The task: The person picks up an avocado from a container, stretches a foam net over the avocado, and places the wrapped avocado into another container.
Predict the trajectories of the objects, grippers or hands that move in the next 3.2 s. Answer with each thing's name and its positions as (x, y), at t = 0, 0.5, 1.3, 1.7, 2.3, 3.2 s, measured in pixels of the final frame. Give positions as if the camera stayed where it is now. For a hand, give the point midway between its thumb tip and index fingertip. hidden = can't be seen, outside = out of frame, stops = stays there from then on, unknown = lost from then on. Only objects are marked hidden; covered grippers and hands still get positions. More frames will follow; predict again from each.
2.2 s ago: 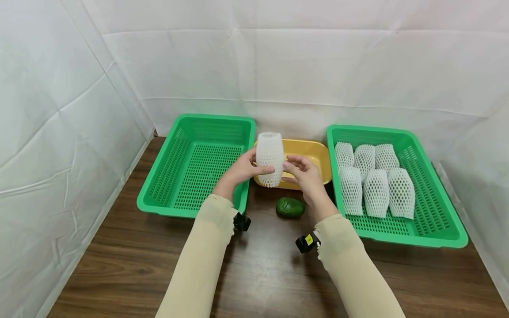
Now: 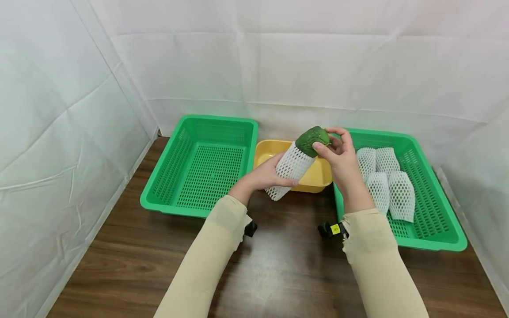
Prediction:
white foam net sleeve: (291, 170) (290, 168) (289, 169) (288, 169) (298, 165) (310, 153)
green avocado: (312, 142) (301, 151) (293, 163) (292, 165) (298, 165) (310, 153)
left hand: (298, 169) (299, 166) (297, 161) (298, 162) (297, 164) (303, 157)
right hand: (320, 137) (311, 142) (310, 149) (303, 156) (311, 148) (315, 144)

